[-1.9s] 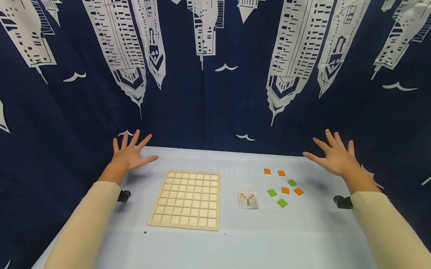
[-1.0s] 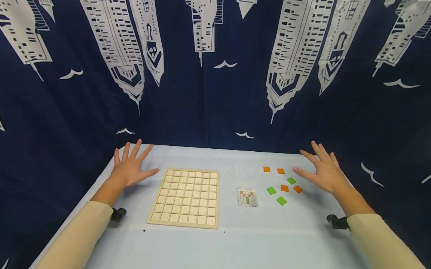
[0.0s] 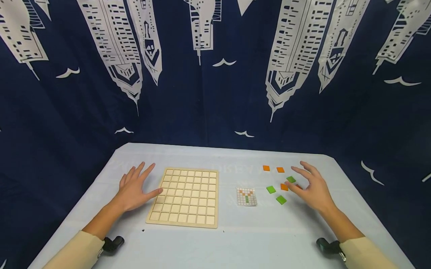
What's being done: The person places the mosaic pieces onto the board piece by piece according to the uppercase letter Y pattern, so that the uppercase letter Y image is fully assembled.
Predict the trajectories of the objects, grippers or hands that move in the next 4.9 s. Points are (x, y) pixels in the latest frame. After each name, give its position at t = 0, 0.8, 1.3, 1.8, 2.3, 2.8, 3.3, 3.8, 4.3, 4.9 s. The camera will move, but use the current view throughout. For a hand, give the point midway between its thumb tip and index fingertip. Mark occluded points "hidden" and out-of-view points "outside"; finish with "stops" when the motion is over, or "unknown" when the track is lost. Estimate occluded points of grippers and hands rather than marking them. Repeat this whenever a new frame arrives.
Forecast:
left hand: (162, 176) (165, 197) (164, 206) (162, 207) (162, 206) (165, 204) stops
right hand: (294, 176) (288, 186) (288, 192) (287, 198) (286, 200) stops

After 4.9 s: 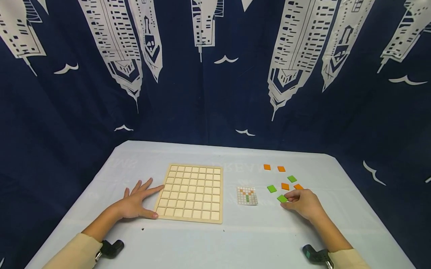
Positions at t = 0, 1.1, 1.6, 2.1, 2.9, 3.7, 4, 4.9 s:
green square mosaic tile: (282, 199) (280, 200) (279, 197) (273, 194) (256, 193) (236, 198) (230, 200) (212, 202)
right hand: (288, 202) (286, 202) (284, 198) (280, 196) (263, 196) (243, 200) (237, 202) (219, 204)

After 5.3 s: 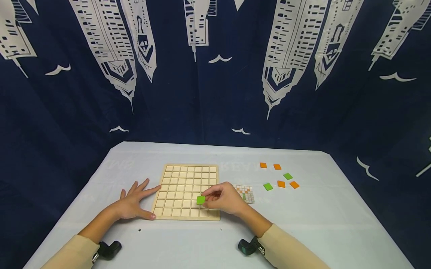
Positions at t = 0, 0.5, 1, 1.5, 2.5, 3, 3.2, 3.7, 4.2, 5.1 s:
green square mosaic tile: (201, 200) (194, 201) (188, 202) stops
right hand: (207, 202) (200, 203) (194, 203) (191, 205) (192, 204) (193, 205) (193, 204) (203, 198) (219, 192) (256, 183)

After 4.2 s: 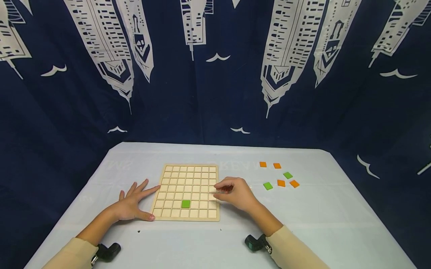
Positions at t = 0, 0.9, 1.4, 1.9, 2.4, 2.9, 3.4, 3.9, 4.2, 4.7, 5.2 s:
right hand: (218, 192) (255, 183) (277, 176) (290, 172) (294, 173) (293, 173) stops

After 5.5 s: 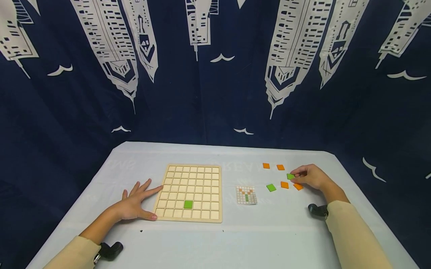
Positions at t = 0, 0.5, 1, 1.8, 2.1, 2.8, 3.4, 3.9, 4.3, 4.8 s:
green square mosaic tile: (291, 176) (291, 176) (291, 174) (283, 179) (278, 182) (264, 191) (252, 197) (240, 199) (230, 200) (219, 200)
right hand: (295, 178) (295, 178) (296, 176) (289, 181) (284, 185) (270, 194) (257, 199) (245, 202) (236, 204) (225, 204)

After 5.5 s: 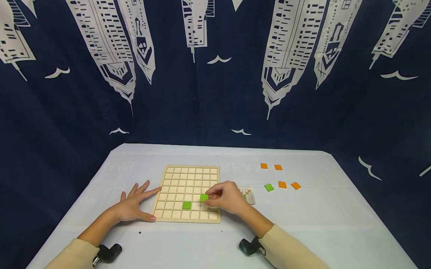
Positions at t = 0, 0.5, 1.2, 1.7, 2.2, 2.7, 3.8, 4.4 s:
green square mosaic tile: (204, 198) (195, 196) (189, 196) stops
right hand: (209, 201) (201, 199) (194, 198) (193, 198) (193, 198) (193, 197) (212, 191) (230, 188)

